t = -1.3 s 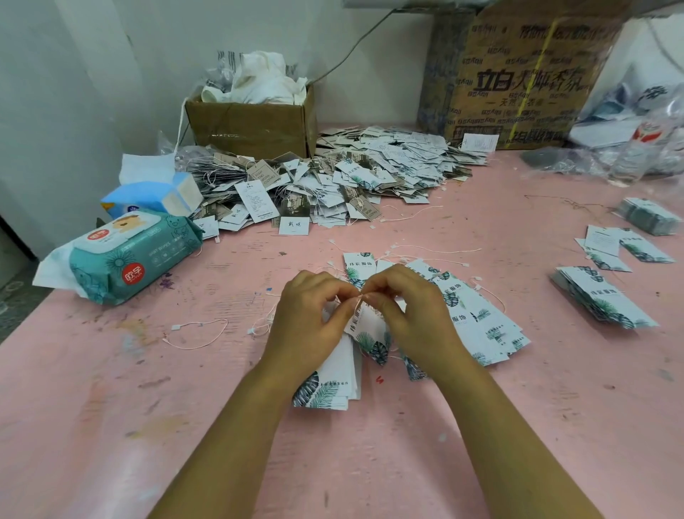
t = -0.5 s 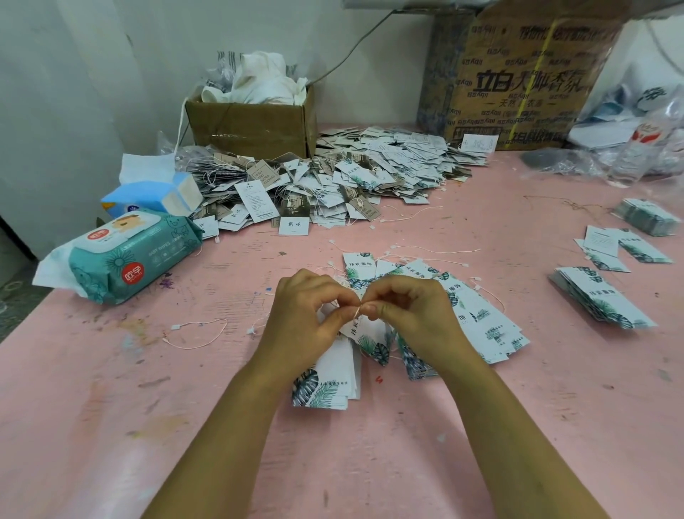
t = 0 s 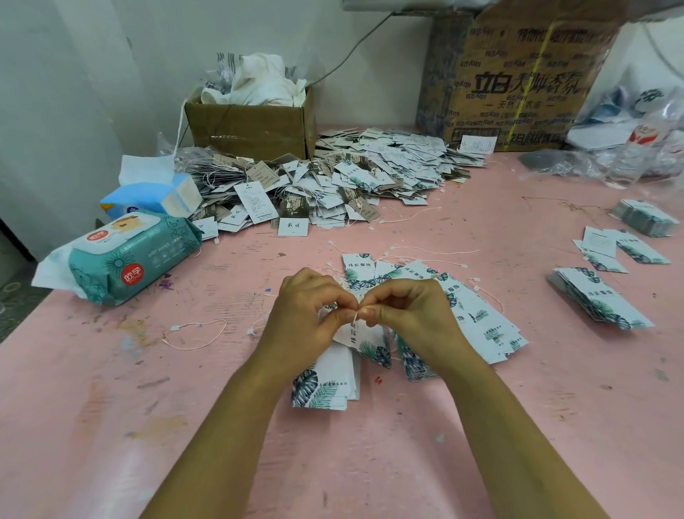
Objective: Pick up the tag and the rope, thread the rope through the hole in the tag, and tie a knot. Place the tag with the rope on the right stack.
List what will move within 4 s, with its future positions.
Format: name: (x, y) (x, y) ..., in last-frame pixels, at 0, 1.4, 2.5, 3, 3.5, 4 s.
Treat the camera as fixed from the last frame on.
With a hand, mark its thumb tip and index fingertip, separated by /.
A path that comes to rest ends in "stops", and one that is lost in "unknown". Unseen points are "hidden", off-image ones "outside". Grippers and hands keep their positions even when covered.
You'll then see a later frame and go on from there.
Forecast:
white leaf-print tag with string: (366, 339) (364, 302) (392, 263) (390, 284) stops
left hand: (358, 310)/(358, 306) (340, 291)/(356, 278) (327, 288)/(333, 275) (346, 302)/(351, 295) (354, 298)/(368, 291) (337, 290)/(345, 280)
right hand: (354, 313)/(359, 308) (371, 290)/(373, 298) (398, 276)/(404, 292) (391, 289)/(387, 283) (357, 300)/(347, 290) (372, 290)/(372, 299)

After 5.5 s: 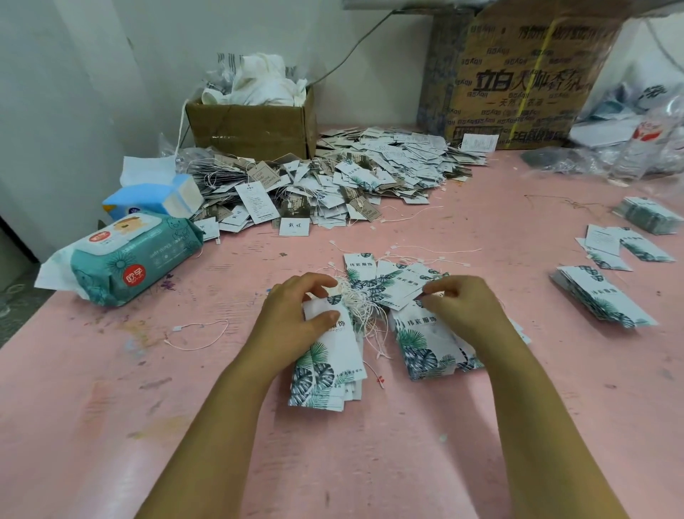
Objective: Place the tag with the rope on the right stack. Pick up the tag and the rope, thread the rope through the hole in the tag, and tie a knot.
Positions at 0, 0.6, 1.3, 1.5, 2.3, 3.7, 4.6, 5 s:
white leaf-print paper tag: (335, 344) (328, 321) (350, 322) (349, 320) (354, 326) (360, 334) (363, 340) (367, 337)
white leaf-print paper tag: (420, 335) (423, 320) (384, 305) (390, 289) (355, 320) (359, 324) (361, 330) (367, 328)
thin white string: (425, 293) hidden hidden hidden hidden (393, 268) (365, 292) (361, 282)
left hand: (337, 312)/(340, 282) (330, 290)/(330, 268) (333, 282)/(329, 261) (331, 280)/(329, 266) (349, 288)/(347, 264) (357, 294)/(357, 267) (366, 296)/(365, 272) (340, 282)/(366, 267)
right hand: (426, 295)/(418, 286) (434, 288)/(439, 285) (382, 279)/(396, 292) (403, 264)/(414, 279) (369, 281)/(373, 290) (390, 264)/(396, 278) (366, 285)/(368, 288) (367, 283)/(370, 289)

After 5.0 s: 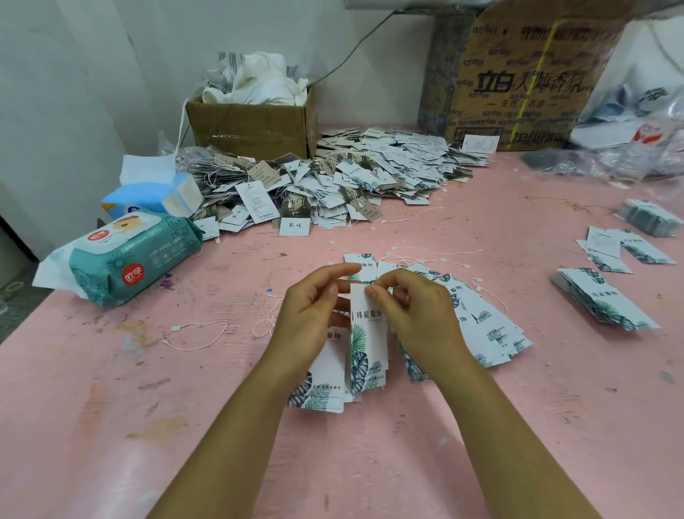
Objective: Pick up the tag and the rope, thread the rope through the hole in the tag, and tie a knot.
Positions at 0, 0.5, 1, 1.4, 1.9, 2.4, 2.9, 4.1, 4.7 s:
white leaf-print paper tag: (368, 338) (369, 335) (368, 338) (360, 329) (354, 328) (357, 335) (362, 342) stops
white leaf-print paper tag: (369, 331) (371, 332) (369, 335) (361, 327) (355, 326) (358, 334) (363, 341) stops
thin white string: (361, 282) (356, 287) (339, 278) (322, 281) (347, 283) (359, 290) (351, 293) (356, 294) (359, 294)
left hand: (340, 283)/(367, 268) (359, 296)/(361, 273) (331, 281)/(337, 263) (310, 274)/(311, 256) (319, 279)/(313, 254) (336, 283)/(331, 268) (351, 291)/(346, 271) (350, 295)/(357, 293) (353, 293)/(357, 292)
right hand: (368, 284)/(371, 290) (355, 293)/(351, 280) (361, 290)/(358, 283) (383, 275)/(386, 282) (414, 277)/(406, 277) (396, 284)/(392, 277) (351, 307)/(346, 289) (362, 298)/(355, 288) (364, 290)/(357, 288)

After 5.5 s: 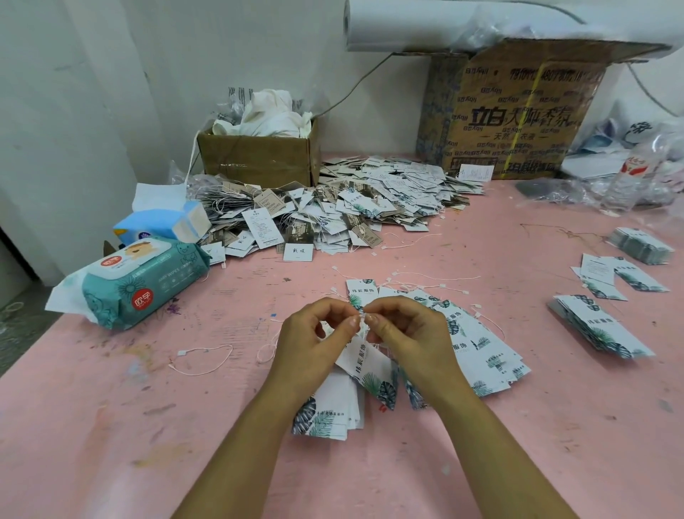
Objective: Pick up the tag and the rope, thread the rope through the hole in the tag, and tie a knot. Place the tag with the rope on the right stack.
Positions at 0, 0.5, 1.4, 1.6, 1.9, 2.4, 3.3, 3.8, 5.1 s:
white leaf-print paper tag: (368, 367) (368, 369) (368, 364) (368, 365) (369, 368) (370, 368) (371, 368) (367, 366) (412, 296)
white leaf-print paper tag: (369, 366) (369, 368) (369, 363) (369, 364) (370, 367) (371, 367) (373, 367) (368, 364) (412, 294)
thin white string: (362, 320) (364, 322) (361, 318) (362, 318) (365, 324) (367, 329) (351, 317) (335, 296) hidden
left hand: (356, 319)/(362, 319) (356, 320)/(362, 319) (357, 308)/(361, 309) (360, 314)/(365, 312) (364, 319)/(365, 319) (365, 326)/(368, 322) (361, 315)/(359, 315) (328, 297)/(329, 293) (323, 327)/(329, 316)
right hand: (364, 319)/(363, 311) (364, 317)/(365, 311) (367, 316)/(369, 302) (366, 313)/(364, 311) (365, 314)/(363, 312) (365, 323)/(368, 324) (359, 322)/(356, 295) (368, 334)/(356, 302) (427, 293)/(420, 284)

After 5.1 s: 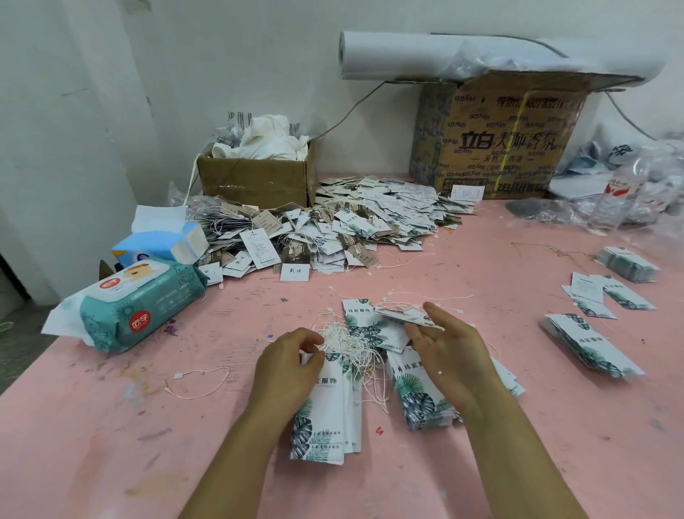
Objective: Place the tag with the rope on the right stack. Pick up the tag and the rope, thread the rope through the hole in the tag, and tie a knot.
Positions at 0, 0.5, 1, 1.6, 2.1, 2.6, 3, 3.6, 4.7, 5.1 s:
white leaf-print paper tag: (407, 317) (388, 326) stops
white leaf-print paper tag: (407, 315) (389, 325) stops
thin white string: hidden hidden hidden (359, 340) (377, 321) (369, 328) (375, 329) (355, 341) (357, 335) (391, 319)
left hand: (320, 349)/(325, 337) (329, 349)/(336, 341) (345, 350)/(349, 328) (347, 345)/(352, 350) (331, 340)/(340, 330) (347, 342)/(352, 343) (338, 332)/(346, 339) (359, 336)/(344, 346) (353, 341)/(359, 338) (341, 331)/(345, 347)
right hand: (422, 314)/(415, 304) (369, 348)/(362, 329) (356, 347)/(352, 346) (365, 334)/(361, 335) (387, 318)/(382, 319) (387, 316)/(380, 321) (393, 314)/(389, 318) (347, 349)/(340, 336) (366, 328)/(361, 334) (430, 303)/(423, 310)

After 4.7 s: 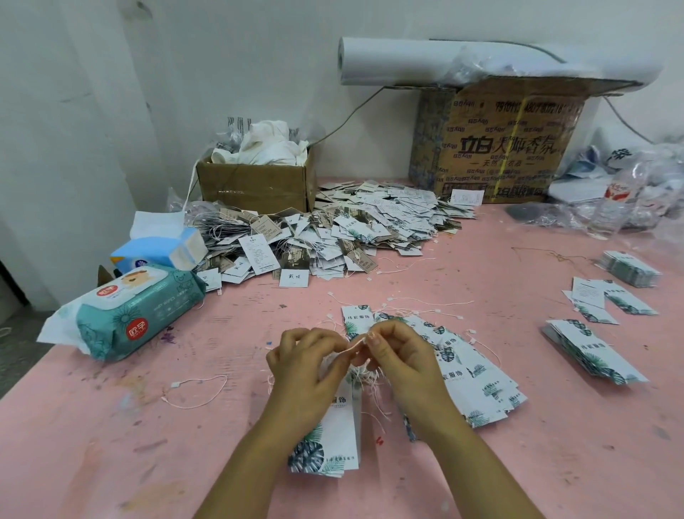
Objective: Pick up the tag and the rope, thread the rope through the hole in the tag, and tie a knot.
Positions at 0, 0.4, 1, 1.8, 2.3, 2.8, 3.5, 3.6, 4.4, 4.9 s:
thin white string: (356, 344) (391, 327) (361, 359) (356, 359) (427, 319) hidden hidden hidden hidden hidden
white leaf-print paper tag: (329, 426) (329, 426) (329, 426) (329, 426) (329, 426) (329, 426) (317, 408) (312, 401) (317, 397) (331, 389)
white leaf-print paper tag: hidden (417, 392) (417, 392) (417, 392) (417, 392) (417, 392) (427, 368) (428, 355) (350, 374) (339, 373)
left hand: (353, 349)/(358, 346) (341, 339)/(344, 356) (369, 359)/(372, 366) (358, 351)/(360, 344) (343, 378)/(347, 361) (331, 388)/(329, 349) (322, 372)/(318, 341) (316, 365)/(312, 335) (330, 339)/(331, 328) (331, 340)/(310, 302)
right hand: (365, 336)/(360, 342) (430, 310)/(423, 317) (359, 368)/(346, 334) (352, 365)/(348, 329) (433, 326)/(437, 307) (412, 373)/(429, 370) (429, 337)/(435, 344) (433, 330)/(441, 339) (360, 352)/(377, 370) (373, 339)/(374, 343)

